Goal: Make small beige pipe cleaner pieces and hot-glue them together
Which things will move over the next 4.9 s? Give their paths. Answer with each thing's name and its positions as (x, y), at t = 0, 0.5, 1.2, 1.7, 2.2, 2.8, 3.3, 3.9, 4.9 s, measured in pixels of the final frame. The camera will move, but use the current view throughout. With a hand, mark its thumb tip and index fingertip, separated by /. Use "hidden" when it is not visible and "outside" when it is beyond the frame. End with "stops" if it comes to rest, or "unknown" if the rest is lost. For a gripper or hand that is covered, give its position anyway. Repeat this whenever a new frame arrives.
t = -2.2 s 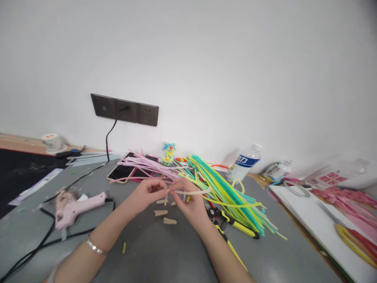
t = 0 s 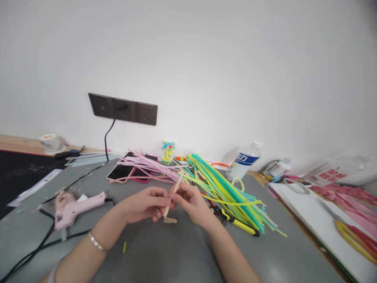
beige pipe cleaner piece: (173, 196) (179, 190) (179, 185) (178, 185) (180, 186) (178, 185) (170, 182) (172, 188) (171, 191)
left hand: (175, 202)/(170, 208) (173, 188)/(166, 196) (171, 186)/(167, 190) (170, 191)/(172, 188) (171, 188)/(172, 190) (171, 185)/(169, 186) (171, 183)/(172, 182) (171, 184)/(170, 184) (171, 189)/(171, 193)
right hand: (169, 194)/(170, 199) (174, 189)/(173, 193) (174, 185)/(173, 189) (175, 185)/(176, 189) (175, 186)/(175, 190) (174, 185)/(175, 187) (174, 186)/(172, 193) (171, 188)/(169, 191) (171, 188)/(176, 192)

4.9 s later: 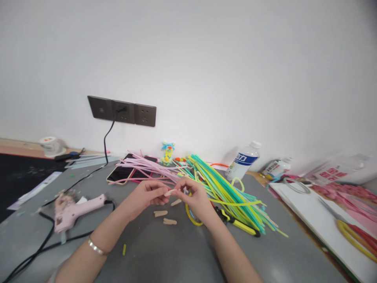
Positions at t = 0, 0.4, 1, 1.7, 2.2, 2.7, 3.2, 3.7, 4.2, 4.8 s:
beige pipe cleaner piece: (170, 193) (171, 190) (171, 187) (172, 194) (172, 192) (174, 193) (174, 194) (174, 202) (175, 198) (172, 193)
left hand: (170, 190)/(171, 194) (170, 193)/(170, 192) (171, 188)/(168, 187) (172, 194)/(169, 198) (172, 192)/(169, 194) (173, 190)/(170, 193) (173, 193)/(170, 196) (176, 201)/(172, 205) (177, 199)/(175, 203) (171, 194)/(171, 193)
right hand: (170, 189)/(175, 193) (171, 189)/(175, 194) (175, 184)/(178, 190) (174, 195)/(175, 196) (175, 193)/(178, 197) (177, 195)/(179, 198) (177, 196)/(180, 198) (176, 203)/(175, 199) (175, 195)/(172, 199) (172, 190)/(174, 193)

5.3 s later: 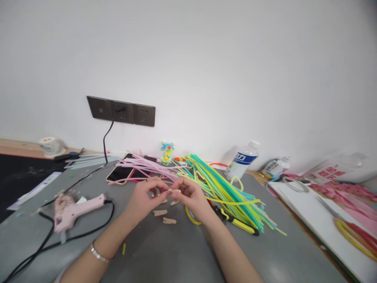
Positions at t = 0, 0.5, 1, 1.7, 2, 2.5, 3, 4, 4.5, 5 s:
left hand: (168, 191)/(168, 194) (169, 190)/(168, 194) (168, 185)/(167, 188) (165, 184)/(165, 187) (165, 185)/(166, 188) (165, 185)/(164, 189) (166, 187)/(168, 186) (166, 189)/(170, 188) stops
right hand: (170, 193)/(173, 191) (173, 190)/(174, 190) (174, 186)/(174, 188) (171, 188)/(172, 189) (170, 188)/(172, 190) (170, 188)/(171, 191) (171, 186)/(173, 189) (172, 185)/(174, 189) (172, 186)/(174, 189) (169, 189)/(172, 189)

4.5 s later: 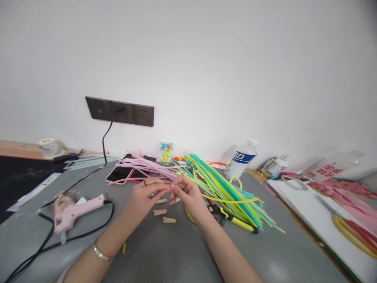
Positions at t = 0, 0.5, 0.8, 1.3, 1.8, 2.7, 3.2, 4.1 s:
beige pipe cleaner piece: (170, 187) (169, 187) (168, 188) (162, 204) stops
beige pipe cleaner piece: hidden hidden hidden (157, 195) (158, 197) (161, 196) (170, 187) (178, 179)
left hand: (165, 188)/(169, 188) (164, 186)/(167, 189) (164, 188)/(167, 190) (153, 191)/(157, 190) (154, 194)/(157, 194) (155, 195)/(157, 198) (169, 189)/(166, 192) (155, 182)/(159, 179)
right hand: (171, 185)/(173, 188) (169, 189)/(172, 188) (172, 190)/(168, 191) (165, 205)/(166, 203) (171, 201)/(170, 199) (176, 188)/(172, 187) (169, 187)/(170, 190) (178, 182)/(176, 184)

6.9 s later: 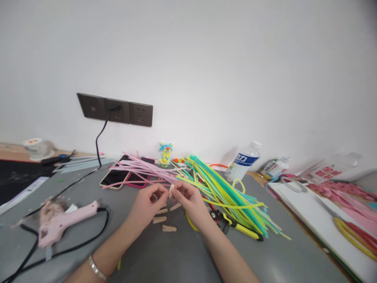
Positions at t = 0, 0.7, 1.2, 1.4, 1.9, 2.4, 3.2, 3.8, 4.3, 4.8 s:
beige pipe cleaner piece: (171, 190) (172, 191) (172, 191) (172, 190) (170, 192) (169, 194) (170, 196) (170, 199) (170, 195) (166, 188)
left hand: (168, 194)/(167, 199) (167, 195)/(167, 200) (167, 194)/(169, 198) (170, 194)/(170, 197) (170, 195)/(168, 200) (164, 197)/(165, 199) (172, 197)/(166, 200) (173, 198)/(163, 206) (171, 195)/(167, 201) (166, 185)/(164, 192)
right hand: (171, 189)/(172, 194) (171, 189)/(173, 193) (172, 188)/(174, 194) (172, 188)/(174, 194) (171, 190)/(173, 196) (172, 197)/(174, 204) (172, 198)/(176, 202) (172, 202)/(175, 205) (169, 191)/(171, 198) (176, 185)/(176, 192)

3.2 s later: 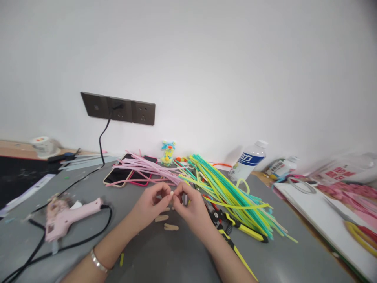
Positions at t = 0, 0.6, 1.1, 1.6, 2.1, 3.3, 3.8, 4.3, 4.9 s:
beige pipe cleaner piece: (172, 195) (172, 198) (172, 194) (168, 187) (168, 190) (166, 184) (169, 186) stops
left hand: (174, 196)/(168, 199) (175, 197)/(165, 204) (173, 194)/(169, 199) (168, 184)/(165, 191) (163, 180)/(162, 179) (163, 180)/(159, 174) (172, 189)/(166, 185) (170, 192)/(170, 193) (169, 193)/(170, 194)
right hand: (174, 197)/(178, 201) (174, 201)/(177, 204) (171, 190)/(173, 197) (178, 184)/(178, 191) (178, 185)/(178, 192) (173, 188)/(171, 191) (170, 191)/(172, 196) (170, 192)/(172, 194) (171, 192)/(173, 193)

